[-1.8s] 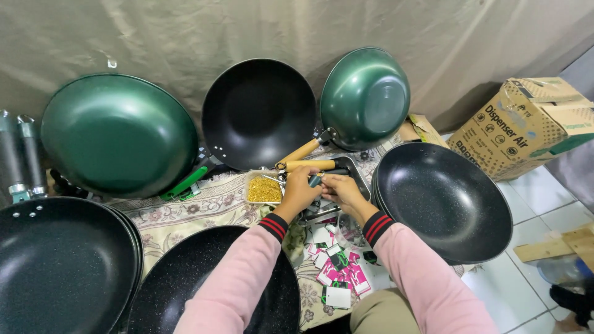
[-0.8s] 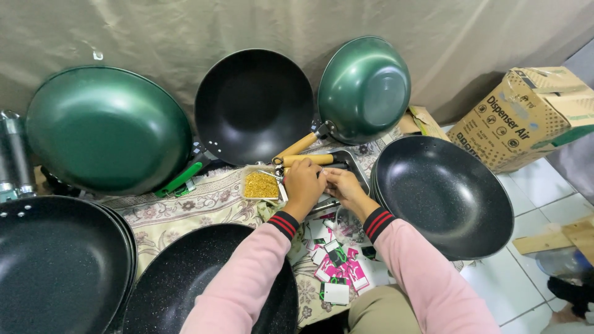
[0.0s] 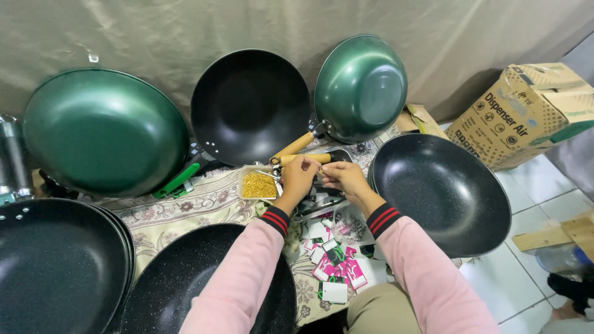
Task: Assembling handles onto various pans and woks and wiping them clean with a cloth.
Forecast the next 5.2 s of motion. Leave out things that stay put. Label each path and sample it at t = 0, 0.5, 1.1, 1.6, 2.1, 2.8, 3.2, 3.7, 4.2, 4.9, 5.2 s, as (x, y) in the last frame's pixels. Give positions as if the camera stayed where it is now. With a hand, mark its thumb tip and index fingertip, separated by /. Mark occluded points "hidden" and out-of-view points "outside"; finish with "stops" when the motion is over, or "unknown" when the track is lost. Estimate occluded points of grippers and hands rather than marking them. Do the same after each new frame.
left hand: (318, 165)/(316, 167) (316, 164)/(314, 164) (314, 166)/(311, 154) (314, 167)/(311, 155) (316, 169)/(314, 158) (317, 171)/(319, 162) (313, 168)/(312, 157) (313, 169)/(312, 157) (312, 169)/(315, 159) (317, 167)/(323, 159) (314, 171)/(316, 159)

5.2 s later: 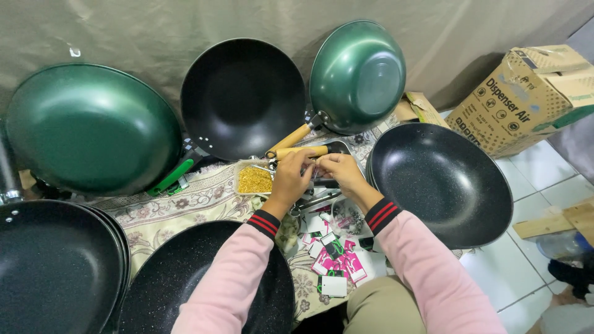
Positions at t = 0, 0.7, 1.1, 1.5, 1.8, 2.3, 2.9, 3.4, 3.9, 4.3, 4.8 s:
green wok with speckled black interior and black-green handle: (207, 288) (207, 294) (207, 312) (208, 322) (209, 324) (213, 320) (210, 312) stops
pale greenish wiping cloth: (287, 231) (287, 231) (278, 244) (259, 221) (264, 232) (267, 181) (244, 216) (246, 198) (258, 185) (246, 204) (257, 183)
left hand: (312, 164)/(314, 153) (298, 182)/(295, 168) (263, 225)/(251, 224) (256, 228)/(242, 227) (258, 230)/(245, 227) (259, 230)/(250, 227) (254, 231)/(247, 226) (255, 231)/(248, 225) stops
right hand: (318, 163)/(315, 161) (315, 168)/(316, 164) (280, 240)/(281, 219) (271, 237)/(264, 229) (277, 236)/(270, 226) (279, 168)/(275, 155) (245, 212)/(247, 202) (251, 196)/(256, 188) (260, 178)/(267, 171) (250, 202)/(258, 194) (260, 176)/(266, 168)

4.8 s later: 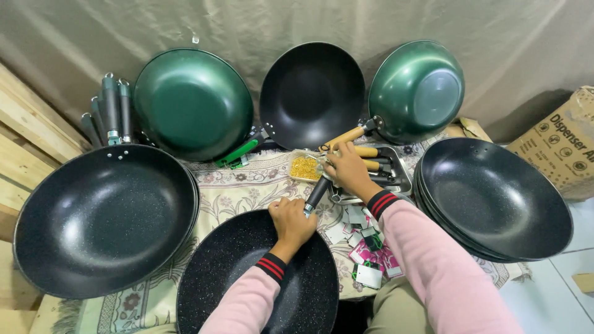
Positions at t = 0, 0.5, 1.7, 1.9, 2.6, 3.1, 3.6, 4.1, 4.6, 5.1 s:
green wok with speckled black interior and black-green handle: (258, 279) (257, 280) (258, 279) (258, 280) (258, 279) (273, 245) (276, 238) stops
pale greenish wiping cloth: (324, 167) (302, 194) (322, 168) (325, 167) (311, 198) (329, 176) (330, 175) (299, 188) (259, 272) (255, 197)
left hand: (313, 212)/(305, 210) (310, 212)/(306, 211) (311, 213)/(305, 209) (312, 213)/(306, 210) (310, 215)/(303, 210) (267, 206)/(257, 174) (229, 211)/(233, 180) stops
right hand: (323, 165)/(329, 160) (300, 200)/(310, 198) (321, 174)/(328, 168) (327, 168)/(331, 162) (323, 206)/(315, 193) (340, 183)/(335, 167) (341, 188)/(331, 168) (311, 197)/(300, 184) (274, 287)/(257, 278) (268, 200)/(264, 199)

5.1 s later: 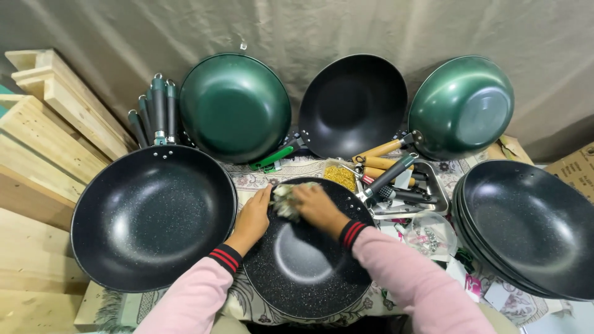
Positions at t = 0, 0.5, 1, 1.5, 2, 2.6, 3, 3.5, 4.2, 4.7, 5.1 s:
pale greenish wiping cloth: (287, 201) (310, 286) (295, 196) (265, 258) (338, 238) (272, 256) (333, 268) (325, 220) (334, 210) (277, 214) (283, 285)
right hand: (300, 205)/(296, 205) (316, 290)/(308, 281) (302, 191)/(300, 182) (268, 266)/(257, 235) (346, 232)/(341, 228) (283, 270)/(273, 255) (355, 276)/(339, 271) (338, 224)/(337, 225) (345, 209)/(344, 206) (286, 217)/(271, 210) (299, 289)/(269, 277)

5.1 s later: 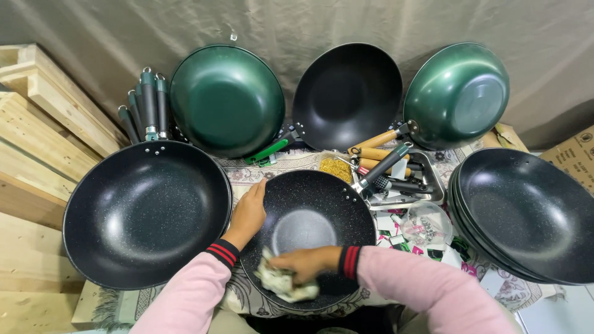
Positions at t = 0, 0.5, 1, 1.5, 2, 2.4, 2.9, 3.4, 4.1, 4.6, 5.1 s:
green wok with speckled black interior and black-green handle: (305, 239) (306, 240) (306, 240) (311, 240) (330, 209) (342, 221) (318, 210) (311, 213) (315, 212) (315, 211) (310, 207)
pale greenish wiping cloth: (282, 279) (346, 197) (376, 174) (390, 156) (377, 130) (362, 139) (361, 134) (339, 138) (335, 139) (344, 139) (339, 140)
pink and white tag on gold chain: (399, 169) (399, 169) (401, 170) (424, 131) (447, 92) (419, 90) (340, 54) (314, 22) (300, 30) (301, 37) (283, 33)
left hand: (257, 202)/(263, 179) (256, 202)/(264, 178) (257, 202)/(265, 179) (267, 200)/(276, 178) (378, 229)/(361, 194) (349, 190)/(347, 192) (309, 176)/(316, 177) (305, 172)/(313, 165) (312, 187)/(293, 130) (316, 167)/(295, 122) (303, 153)/(288, 115)
right hand: (297, 283)/(267, 272) (359, 206)/(353, 188) (374, 180)/(390, 176) (378, 165)/(382, 149) (364, 137)/(379, 115) (343, 141)/(357, 129) (362, 141)/(363, 129) (333, 141)/(337, 145) (333, 141)/(332, 145) (341, 144)/(346, 158) (335, 150)/(336, 152)

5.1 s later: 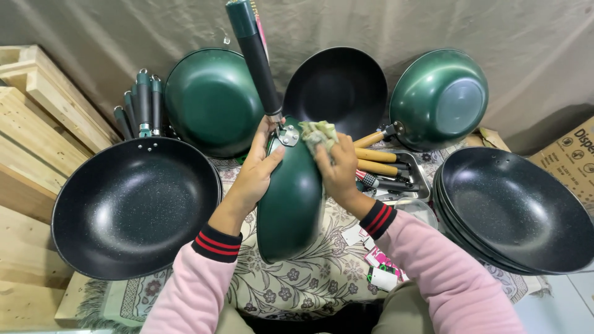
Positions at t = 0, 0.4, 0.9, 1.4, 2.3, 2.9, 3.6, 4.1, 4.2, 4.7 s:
pale greenish wiping cloth: (318, 135) (323, 136) (287, 168) (299, 175) (317, 128) (323, 161) (320, 149) (330, 147) (321, 134) (322, 131)
pink and white tag on gold chain: (261, 32) (252, 35) (244, 37) (242, 25) (275, 31) (231, 35) (246, 42) (261, 30) stops
left hand: (283, 145)/(270, 111) (278, 137)/(265, 108) (267, 135)/(266, 110) (288, 149)/(273, 118) (300, 168)/(291, 128) (284, 151)/(272, 120) (288, 157)/(282, 127) (293, 161)/(290, 126) (290, 160)/(290, 127) (286, 159)/(290, 127)
right hand: (315, 144)/(316, 147) (320, 144)/(323, 158) (286, 191)/(293, 181) (296, 199)/(300, 184) (323, 137)/(315, 131) (319, 178)/(313, 165) (317, 164)/(311, 146) (330, 148)/(325, 154) (324, 147)/(319, 144) (324, 138)/(319, 144)

